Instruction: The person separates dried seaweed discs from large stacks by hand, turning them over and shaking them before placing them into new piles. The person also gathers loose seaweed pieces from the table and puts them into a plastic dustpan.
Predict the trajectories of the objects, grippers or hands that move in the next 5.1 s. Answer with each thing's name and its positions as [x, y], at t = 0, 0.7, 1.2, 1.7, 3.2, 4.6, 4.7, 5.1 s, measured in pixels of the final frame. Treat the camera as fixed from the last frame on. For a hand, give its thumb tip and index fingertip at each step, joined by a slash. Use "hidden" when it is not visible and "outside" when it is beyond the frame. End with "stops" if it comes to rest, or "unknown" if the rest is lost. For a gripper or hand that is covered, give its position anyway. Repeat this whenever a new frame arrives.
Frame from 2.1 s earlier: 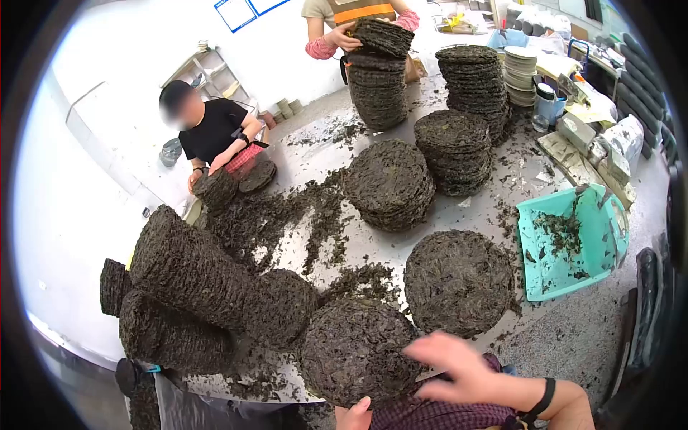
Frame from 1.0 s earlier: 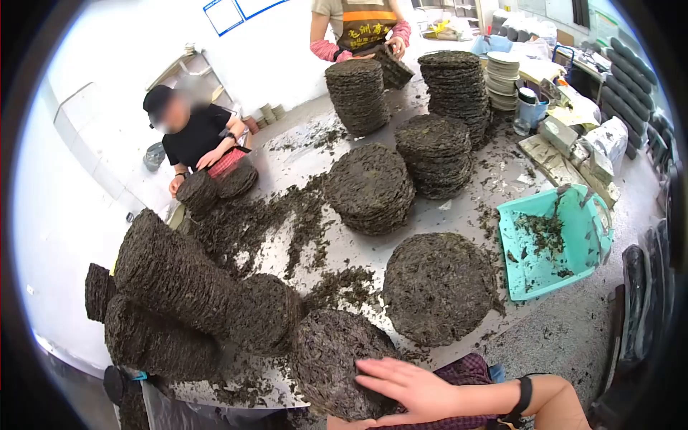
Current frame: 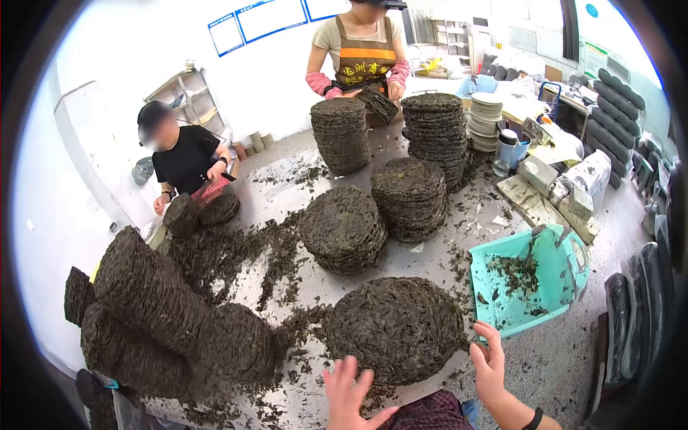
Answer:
pile of dried seaweed discs: [400, 333] [402, 327] [405, 323] [398, 338] [398, 146] stops
loose seaweed scraps: hidden hidden hidden hidden hidden [278, 377] [280, 375] [310, 354]
left hand: [392, 399]/[372, 367] [333, 336]/[337, 331] [340, 340]/[365, 333] [338, 347]/[364, 341] [354, 418]/[356, 406] [334, 406]/[301, 395] [333, 408]/[306, 398] [333, 409]/[314, 407]
right hand: [477, 347]/[479, 327] [480, 301]/[472, 304] [470, 305]/[449, 313] [455, 328]/[445, 325] [415, 240]/[413, 242] [291, 379]/[275, 371] [294, 379]/[279, 369] [331, 364]/[313, 355]

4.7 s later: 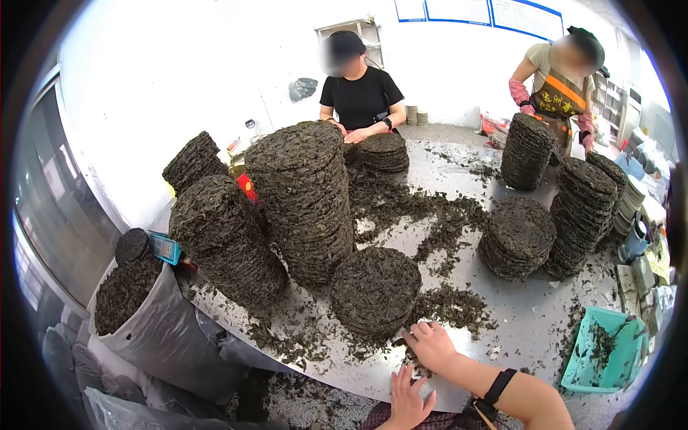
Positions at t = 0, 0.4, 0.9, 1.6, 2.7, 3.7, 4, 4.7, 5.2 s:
teal plastic dustpan: [603, 350] [603, 350] [603, 350] [603, 350] [563, 344] stops
short stack of seaweed discs: [374, 290] [374, 290] [374, 290] [374, 290] [374, 290] [374, 290] [375, 289] [388, 291] [431, 329]
loose seaweed scraps: [406, 339] [448, 331] [521, 351] [609, 329] hidden hidden hidden hidden hidden
left hand: [437, 391]/[428, 372] [435, 392]/[425, 383] [422, 390]/[420, 386] [432, 390]/[432, 386] [464, 398]/[449, 364] [362, 362]/[324, 338] [346, 301]/[328, 302] [364, 303]/[353, 303] [430, 381]/[390, 344]
right hand: [418, 348]/[408, 332] [460, 348]/[450, 333] [532, 345]/[526, 339] [612, 330]/[617, 328] [543, 395]/[546, 386] [421, 377]/[413, 374] [456, 363]/[457, 342] outside [440, 375]/[461, 342]

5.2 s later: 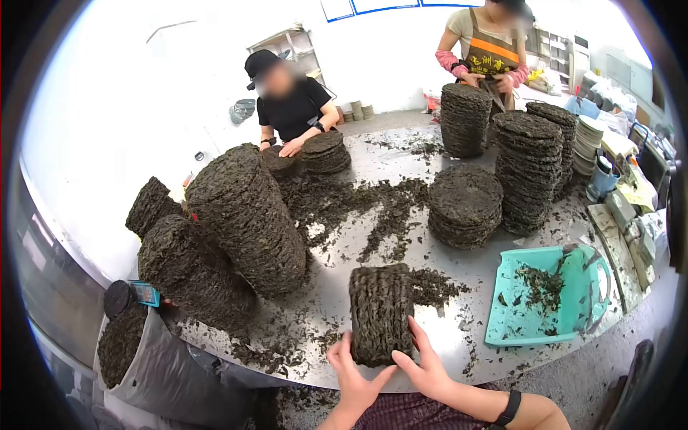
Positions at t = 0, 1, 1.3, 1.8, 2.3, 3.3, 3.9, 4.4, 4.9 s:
short stack of seaweed discs: [382, 315] [338, 344] [337, 350] [345, 347] [336, 350] [350, 349] [350, 349] [348, 350] [344, 347]
dried seaweed disc: hidden [373, 316] [426, 309] [426, 309] hidden hidden hidden hidden hidden
dried seaweed disc: hidden hidden [337, 347] [353, 342] [431, 308] hidden hidden hidden hidden
dried seaweed disc: hidden hidden hidden hidden hidden [370, 337] [442, 300] stops
dried seaweed disc: hidden hidden hidden hidden hidden hidden [351, 347] [353, 345] [407, 305]
left hand: [393, 364]/[339, 335] [346, 386]/[310, 369] [325, 391]/[327, 372] [354, 394]/[334, 375] [344, 391]/[311, 373] [365, 392]/[332, 374] [365, 390]/[333, 371] [360, 389]/[334, 371] [354, 384]/[324, 368]
right hand: [396, 357]/[415, 322] [411, 361]/[405, 333] [465, 334]/[473, 311] [367, 398]/[370, 358] [461, 331]/[472, 317] [383, 391]/[378, 360] [428, 360]/[431, 339] [392, 386]/[395, 360] [437, 352]/[438, 333]

